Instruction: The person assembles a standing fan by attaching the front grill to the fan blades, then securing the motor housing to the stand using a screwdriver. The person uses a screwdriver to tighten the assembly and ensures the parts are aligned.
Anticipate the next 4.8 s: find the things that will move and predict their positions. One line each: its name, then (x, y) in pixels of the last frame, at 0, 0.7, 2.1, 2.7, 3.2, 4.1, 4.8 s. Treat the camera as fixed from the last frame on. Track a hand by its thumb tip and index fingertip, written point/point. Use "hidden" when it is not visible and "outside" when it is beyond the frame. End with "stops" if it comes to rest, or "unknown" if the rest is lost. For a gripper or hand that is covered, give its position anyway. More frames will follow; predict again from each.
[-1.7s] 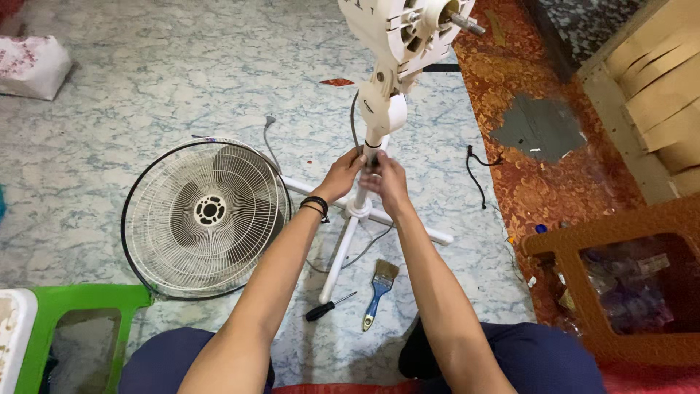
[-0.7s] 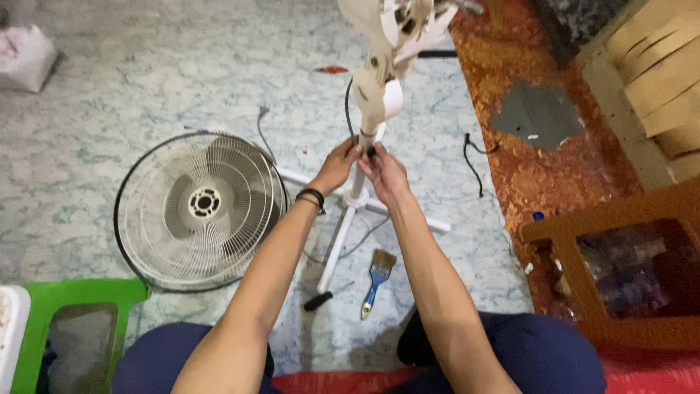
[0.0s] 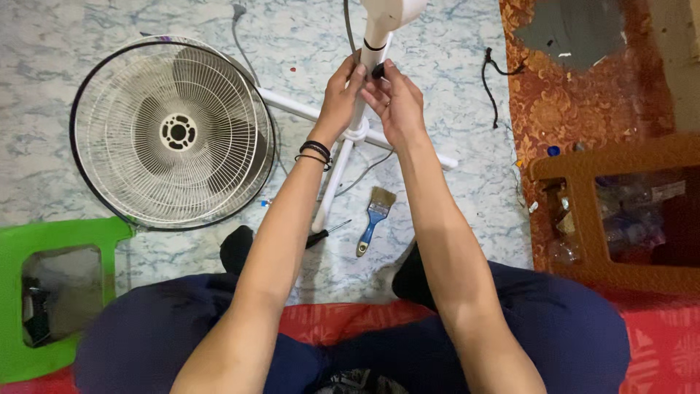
small black locking knob: (378, 71) (384, 71) (386, 65) (390, 62) (384, 63) (384, 69) (312, 90)
left hand: (362, 68)/(367, 54) (364, 69)/(368, 56) (368, 63)/(371, 50) (369, 64)/(371, 51) (366, 65)/(369, 52) (366, 67)/(368, 54) (314, 100)/(304, 75)
right hand: (390, 66)/(381, 73) (399, 63)/(386, 74) (396, 57)/(391, 63) (390, 61)/(397, 58) (394, 58)/(389, 65) (383, 67)/(387, 65) (327, 85)/(319, 81)

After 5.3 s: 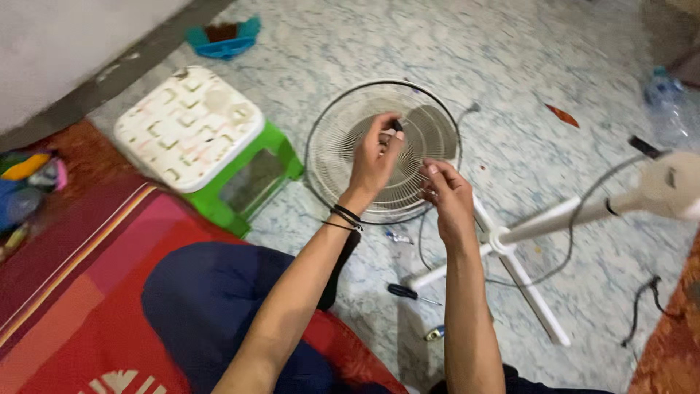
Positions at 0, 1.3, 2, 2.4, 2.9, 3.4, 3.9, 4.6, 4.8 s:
small black locking knob: (395, 126) (223, 125) (235, 132) (235, 132) hidden hidden hidden hidden hidden
white fan motor housing: (669, 186) (669, 186) (669, 186) (669, 186) (669, 186) outside (651, 191) stops
gray power cord: (552, 274) (552, 274) (552, 274) (552, 274) (552, 274) (552, 274) (552, 274) (552, 274) (600, 231)
left hand: (400, 135)/(398, 117) (234, 133)/(213, 117) (442, 164)/(427, 171) (571, 220)/(573, 219) (642, 207)/(646, 191) (690, 198)/outside (591, 219)/(601, 204) (490, 226)/(479, 228) (515, 225)/(514, 218)
right hand: (432, 168)/(425, 163) (339, 181)/(335, 181) (433, 176)/(423, 180) (579, 225)/(576, 220) (681, 241)/(694, 236) (697, 218)/outside (650, 239)/(631, 240) (509, 249)/(510, 259) (557, 232)/(567, 236)

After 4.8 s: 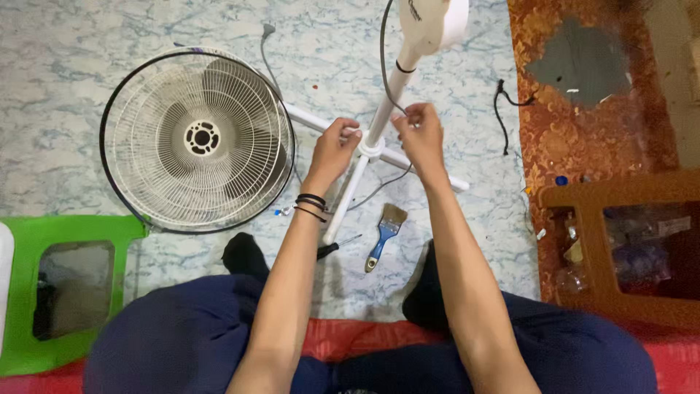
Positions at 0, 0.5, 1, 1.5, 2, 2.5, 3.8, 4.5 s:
white fan motor housing: (432, 22) (452, 7) outside outside outside outside (427, 18) hidden
gray power cord: (405, 113) (424, 167) (424, 167) (424, 167) (424, 167) (424, 167) (345, 133) (372, 202)
left hand: (358, 135)/(355, 127) (404, 97)/(382, 55) (412, 85)/(399, 55) (405, 86)/(399, 61) (410, 100)/(403, 73) (410, 112)/(405, 84) (339, 136)/(336, 120) (325, 249)/(321, 245)
right hand: (395, 118)/(406, 115) (424, 58)/(475, 24) (439, 37)/outside (458, 31)/outside (469, 27)/(447, 13) (420, 42)/(477, 9) (428, 49)/outside (355, 239)/(353, 237)

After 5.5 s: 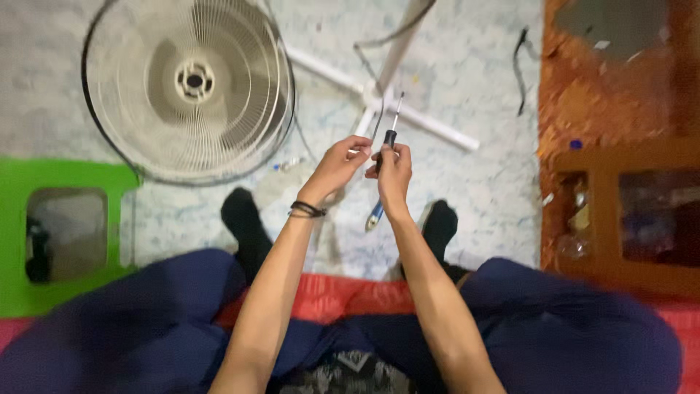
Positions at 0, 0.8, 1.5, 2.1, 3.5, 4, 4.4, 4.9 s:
black-handled screwdriver: (389, 137) (431, 61) (434, 42) (444, 43) (494, 52) (477, 53) (475, 38) (470, 45)
gray power cord: (380, 104) (414, 72) (416, 18) (417, 19) (407, 72) (408, 59) (411, 56) (405, 55)
left hand: (368, 152)/(370, 143) (425, 3)/outside outside outside outside outside outside outside
right hand: (386, 145)/(385, 149) (428, 71)/(410, 81) (430, 64)/(410, 71) (442, 61)/(416, 60) (473, 56)/(471, 59) (445, 63)/(463, 59) (457, 50)/(450, 50) (464, 41)/(447, 37)

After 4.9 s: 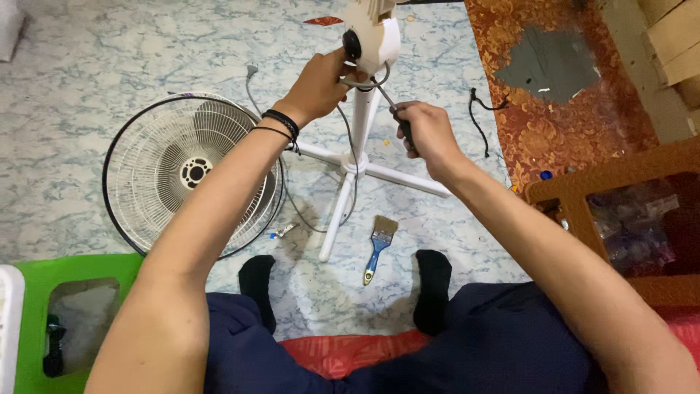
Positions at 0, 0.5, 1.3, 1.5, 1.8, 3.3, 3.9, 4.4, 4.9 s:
black-handled screwdriver: (398, 116) (395, 117) (395, 118) (396, 121) (396, 121) (401, 126) (402, 134) (398, 130) (398, 128)
left hand: (348, 81)/(362, 61) (354, 79)/(362, 66) (362, 93)/(363, 72) (363, 85)/(365, 69) (366, 77)/(366, 68) stops
right hand: (403, 112)/(391, 111) (407, 130)/(398, 114) (393, 125)/(395, 118) (415, 110)/(398, 126) (399, 124)/(397, 129) (403, 118)/(402, 128) (403, 126)/(397, 133) (400, 127)/(395, 130) (401, 125)/(395, 127)

